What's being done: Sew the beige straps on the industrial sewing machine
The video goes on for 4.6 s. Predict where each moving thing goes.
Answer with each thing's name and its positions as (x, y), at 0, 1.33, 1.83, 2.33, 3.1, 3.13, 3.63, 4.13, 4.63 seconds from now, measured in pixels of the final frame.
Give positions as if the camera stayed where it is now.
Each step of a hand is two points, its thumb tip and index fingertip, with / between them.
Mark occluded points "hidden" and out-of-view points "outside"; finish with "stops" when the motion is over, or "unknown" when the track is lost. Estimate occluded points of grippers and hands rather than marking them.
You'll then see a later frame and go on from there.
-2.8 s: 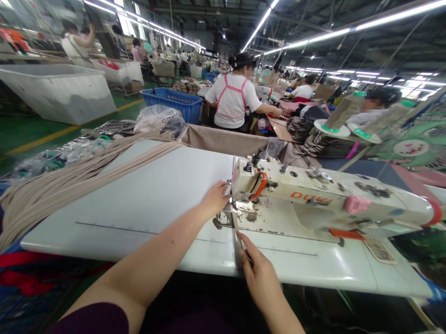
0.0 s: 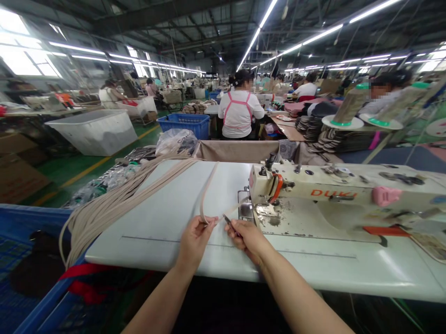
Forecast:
small dark thread snips: (229, 224) (264, 252) (263, 253) (258, 256) (260, 258) (260, 258) (280, 243) (279, 251) (284, 251)
beige fabric strap: (255, 217) (255, 219) (256, 219) (260, 225) (263, 226) (263, 226) (265, 242) (265, 237) (258, 221)
right hand: (230, 217)/(226, 228) (261, 245)/(259, 228) (264, 246)/(259, 230) (261, 253)/(262, 234) (260, 256)/(263, 242) (260, 256)/(263, 243) (283, 245)/(279, 236) (284, 250)/(280, 244) (286, 244)/(280, 237)

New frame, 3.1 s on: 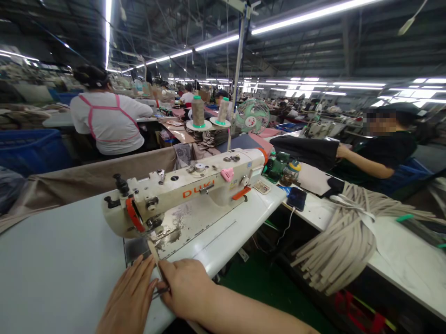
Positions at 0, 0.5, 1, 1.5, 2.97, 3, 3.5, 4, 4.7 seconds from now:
small dark thread snips: (161, 290) (180, 254) (182, 262) (184, 259) (184, 256) stops
beige fabric strap: (153, 252) (160, 269) (158, 263) (146, 251) (135, 235) (135, 235) (132, 221) (120, 218) (101, 215)
left hand: (153, 286)/(154, 261) (159, 288)/(155, 260) (163, 287)/(154, 258) (162, 275)/(154, 251) (154, 256)/(151, 240) (153, 255)/(150, 240) (137, 239)/(146, 231) unknown
right hand: (161, 288)/(163, 268) (182, 253)/(178, 246) (186, 257)/(182, 253) (184, 250)/(179, 247) stops

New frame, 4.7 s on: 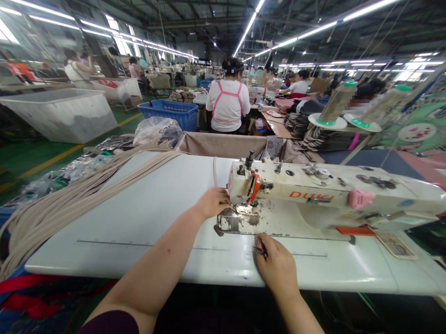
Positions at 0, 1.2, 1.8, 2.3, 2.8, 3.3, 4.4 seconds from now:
small dark thread snips: (263, 250) (259, 251) (324, 285) (346, 316) outside outside outside
beige fabric strap: (215, 174) (214, 195) (195, 206) (230, 251) (236, 256) stops
left hand: (230, 205)/(234, 203) (239, 228)/(236, 221) (233, 241)/(232, 227) (234, 240)/(234, 232) (245, 252)/(246, 235) (245, 247)/(244, 240) (230, 242)/(237, 243)
right hand: (262, 243)/(258, 237) (262, 248)/(257, 241) (338, 278)/(317, 271) outside outside outside (393, 333)/(376, 328)

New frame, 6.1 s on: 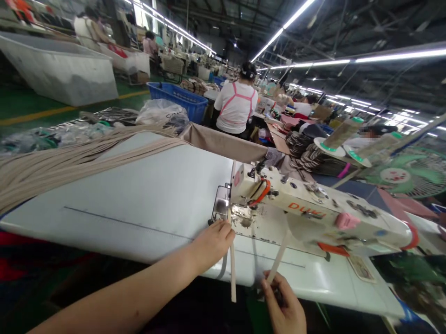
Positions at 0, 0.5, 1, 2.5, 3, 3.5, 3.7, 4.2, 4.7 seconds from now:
small dark thread snips: (277, 293) hidden hidden (237, 251) (234, 245) (238, 242) (241, 241) (219, 230) (206, 216)
beige fabric strap: (232, 250) (228, 217) (228, 205) (231, 178) (229, 175) (227, 173) (226, 172) (199, 175) (186, 181)
beige fabric strap: (279, 258) (267, 252) (256, 246) (231, 229) (230, 224) (232, 224) (233, 224) (232, 216) (232, 216)
left hand: (226, 235)/(231, 234) (229, 236)/(231, 234) (228, 235)/(230, 234) (230, 196)/(234, 185) unknown

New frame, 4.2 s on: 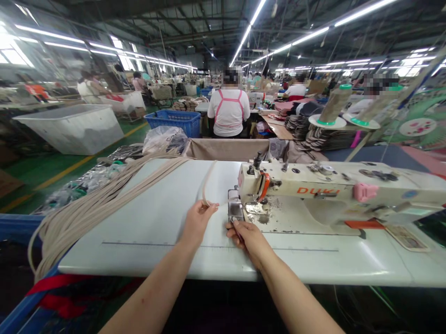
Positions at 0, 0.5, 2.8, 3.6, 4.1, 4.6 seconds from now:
small dark thread snips: (237, 232) (221, 222) (244, 250) (246, 252) stops
beige fabric strap: (205, 186) (195, 194) hidden hidden hidden hidden
beige fabric strap: (245, 217) (245, 217) (251, 223) stops
left hand: (217, 204)/(214, 205) (206, 222)/(204, 222) (214, 238)/(220, 221) (240, 246)/(247, 228) stops
right hand: (232, 217)/(226, 226) (221, 216)/(218, 227) (247, 251)/(250, 232) (247, 255)/(251, 238) stops

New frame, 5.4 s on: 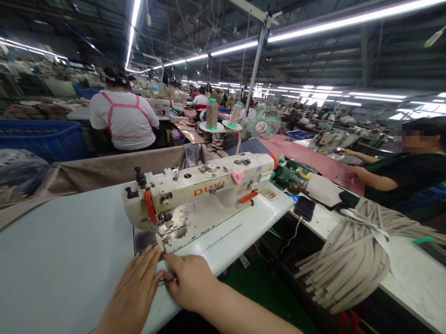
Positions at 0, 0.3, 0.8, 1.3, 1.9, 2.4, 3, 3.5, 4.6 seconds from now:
small dark thread snips: (168, 279) (190, 252) (193, 250) (194, 249) (194, 248) (195, 249) (194, 249) (193, 251) hidden
beige fabric strap: (160, 243) (158, 240) (153, 232) (147, 226) (141, 200) (123, 199) (108, 215) (109, 224) (99, 245)
left hand: (160, 277)/(160, 251) (162, 271)/(162, 247) (160, 256)/(159, 239) (159, 250)/(158, 233) (152, 220)/(159, 211) (153, 224)/(155, 220) (148, 236)/(148, 237) (152, 244)/(154, 244) (166, 264)/(160, 253)
right hand: (169, 279)/(165, 258) (191, 251)/(186, 240) (195, 246)/(188, 239) (194, 246)/(188, 240) (195, 247)/(189, 241) (195, 246)/(189, 241) (195, 247)/(190, 241) (197, 248)/(189, 242) (284, 235)/(278, 234)

